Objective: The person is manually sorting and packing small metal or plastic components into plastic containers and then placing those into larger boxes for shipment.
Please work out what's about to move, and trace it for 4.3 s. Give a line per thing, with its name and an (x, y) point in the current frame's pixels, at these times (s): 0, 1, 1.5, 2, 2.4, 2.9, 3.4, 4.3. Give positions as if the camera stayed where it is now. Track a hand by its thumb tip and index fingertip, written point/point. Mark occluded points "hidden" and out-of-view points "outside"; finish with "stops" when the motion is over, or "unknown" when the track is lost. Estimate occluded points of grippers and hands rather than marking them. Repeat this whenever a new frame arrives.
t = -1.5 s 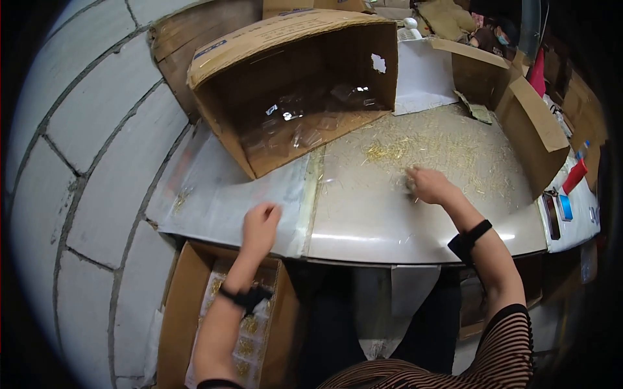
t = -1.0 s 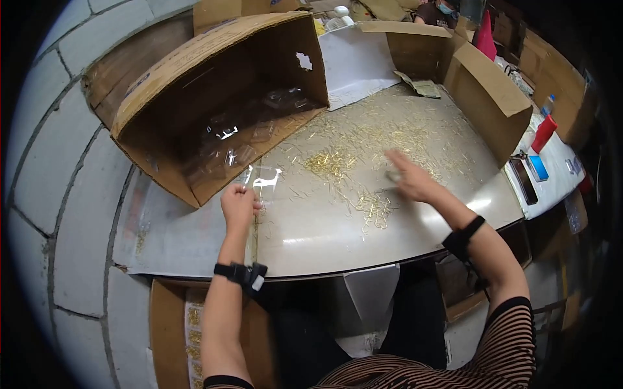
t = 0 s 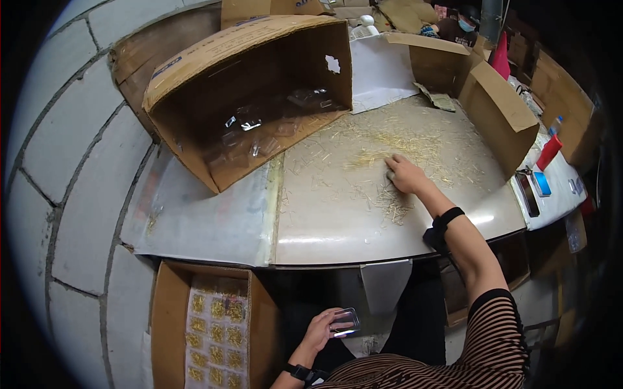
clear plastic container: (343, 322) (348, 325) (356, 330) (375, 321) (376, 319) (370, 324) (364, 318) (376, 322)
bunch of gold paper clips: (391, 204) (391, 204) (391, 218) (375, 243) (377, 316) (371, 323) (365, 317) (377, 320)
left hand: (332, 312)/(343, 309) (340, 314)/(349, 313) (345, 315)/(356, 317) (363, 299)/(377, 301) (364, 302)/(377, 303) (367, 312)/(371, 312) (366, 313)/(368, 308) (368, 303)/(379, 303)
right hand: (386, 177)/(381, 162) (376, 110)/(372, 106) (390, 208)/(388, 187) (369, 247)/(369, 225) (417, 314)/(407, 297) (387, 305)/(376, 291) (334, 194)/(330, 174) (383, 272)/(380, 251)

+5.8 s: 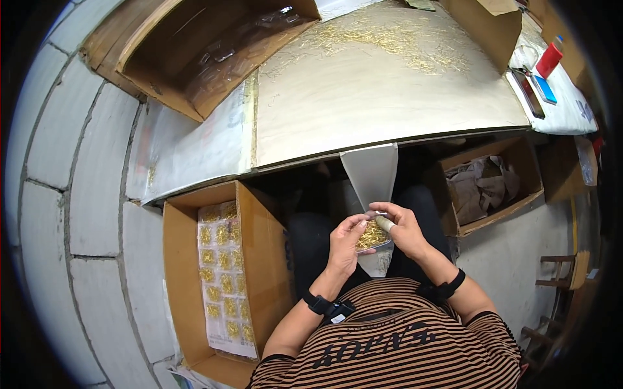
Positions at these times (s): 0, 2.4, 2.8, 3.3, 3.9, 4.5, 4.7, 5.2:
clear plastic container: (371, 234) (379, 222) (367, 238) (366, 239) (367, 233) (343, 226) (341, 227) (295, 228)
bunch of gold paper clips: (371, 234) (379, 222) (367, 238) (365, 238) (367, 233) (343, 226) (341, 225) (294, 229)
left hand: (362, 220)/(369, 218) (365, 204)/(380, 206) (356, 221)/(370, 226) (353, 220)/(368, 221) (361, 218)/(367, 214) (323, 211)/(336, 207) (325, 212)/(336, 209) (264, 220)/(288, 216)
right hand: (377, 218)/(370, 209) (414, 210)/(400, 190) (396, 233)/(385, 218) (380, 229)/(370, 213) (374, 216)/(367, 200) (339, 238)/(335, 197) (340, 233)/(335, 204) (352, 203)/(343, 185)

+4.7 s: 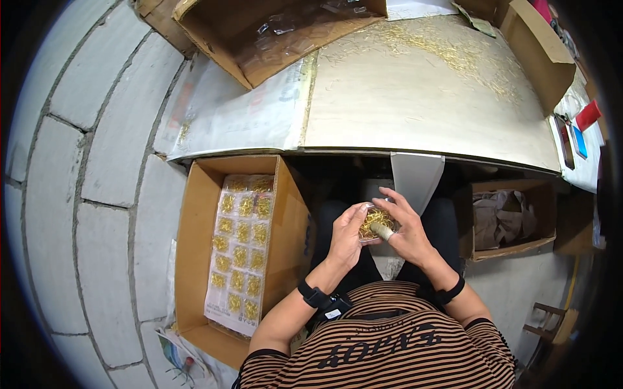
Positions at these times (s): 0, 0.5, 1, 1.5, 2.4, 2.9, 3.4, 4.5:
clear plastic container: (376, 225) (332, 215) (230, 310) (258, 336) hidden hidden hidden hidden
clear plastic container: hidden hidden hidden hidden hidden (286, 50) (356, 147) (401, 231)
bunch of gold paper clips: (376, 223) (331, 216) (230, 310) (258, 336) hidden hidden hidden hidden
bunch of gold paper clips: hidden hidden hidden hidden (512, 99) (456, 81) (423, 102) (401, 229)
left hand: (363, 206)/(373, 206) (303, 201)/(326, 202) (217, 310)/(221, 308) (246, 334)/(247, 334) (249, 120)/(246, 118) (292, 52)/(274, 43) (334, 126)/(346, 117) (390, 204)/(406, 216)
right hand: (374, 230)/(375, 201) (394, 203)/(387, 184) (369, 208)/(357, 193) (365, 234)/(340, 223) (534, 114)/(537, 104) (455, 102)/(457, 82) (418, 100)/(419, 82) (447, 213)/(442, 197)

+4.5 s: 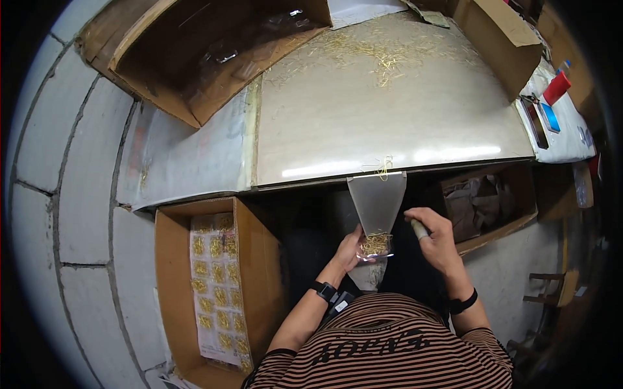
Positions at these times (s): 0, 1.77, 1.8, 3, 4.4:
clear plastic container: (375, 246) (363, 252) (363, 252) (379, 243) (367, 248)
bunch of gold paper clips: (375, 244) (362, 248) (361, 249) (379, 240) (367, 250)
left hand: (359, 222)/(378, 229) (351, 236)/(363, 238) (350, 235)/(364, 238) (364, 225)/(382, 229) (355, 234)/(364, 231)
right hand: (418, 226)/(410, 212) (390, 98)/(383, 82) (388, 102)/(380, 86) (409, 237)/(399, 217) (386, 257)/(385, 236)

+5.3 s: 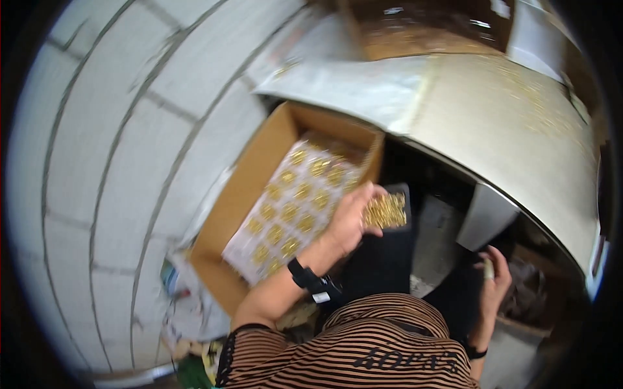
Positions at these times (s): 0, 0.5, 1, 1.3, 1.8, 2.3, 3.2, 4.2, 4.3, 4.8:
clear plastic container: (387, 209) (237, 262) hidden hidden hidden hidden hidden hidden hidden hidden
clear plastic container: hidden hidden hidden hidden (420, 35) (463, 91) (413, 229) (448, 256) stops
clear plastic container: hidden hidden hidden hidden hidden (452, 96) (456, 76) stops
bunch of gold paper clips: (386, 210) (237, 262) hidden hidden hidden hidden hidden hidden hidden hidden
bunch of gold paper clips: hidden hidden hidden (537, 111) (521, 105) (542, 147) (523, 159) (512, 182) (503, 210) (454, 253)
left hand: (367, 186)/(384, 194) (230, 253)/(233, 253) (238, 253)/(241, 250) (294, 126)/(296, 127) (435, 45)/(412, 27) (466, 110)/(452, 70) (402, 210)/(412, 214) (454, 225)/(461, 239) (452, 225)/(460, 238) (443, 233)/(449, 243)
right hand: (489, 262)/(489, 247) (482, 248)/(481, 236) (479, 257)/(477, 248) (552, 190)/(552, 179) (520, 152)/(525, 130) (482, 99)/(471, 104) (517, 140)/(526, 126) (498, 201)/(516, 180) (508, 230)/(523, 205) (476, 272)/(475, 259)

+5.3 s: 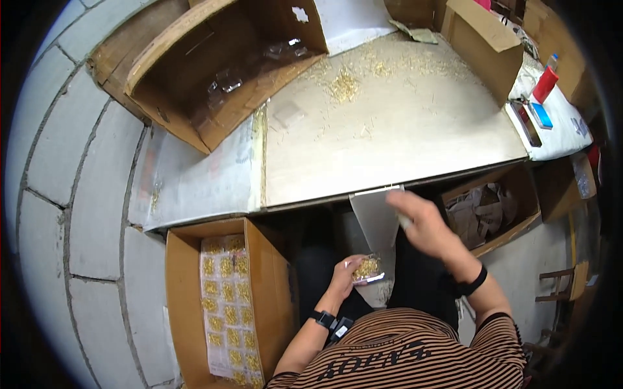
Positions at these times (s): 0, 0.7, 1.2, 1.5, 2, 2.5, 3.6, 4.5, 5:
clear plastic container: (367, 269) (366, 267) (379, 262) (383, 258) (378, 268) (384, 272) (391, 262) (385, 264) (393, 266)
bunch of gold paper clips: (367, 267) (365, 266) (378, 260) (383, 256) (380, 268) (389, 273) (395, 265) (387, 267) (395, 268)
left hand: (360, 259)/(367, 258) (363, 258)/(366, 255) (364, 245)/(378, 248) (368, 239)/(381, 241) (367, 251)/(380, 256) (380, 257)/(388, 257) (383, 251)/(387, 246) (374, 248)/(384, 246) (393, 281)/(391, 245)
right hand: (402, 216)/(391, 199) (380, 151)/(373, 133) (378, 151)/(370, 144) (373, 203)/(365, 184) (422, 254)/(415, 245) (403, 268)/(396, 248) (411, 250)/(410, 236) (400, 266)/(400, 254) (403, 244)/(400, 241)

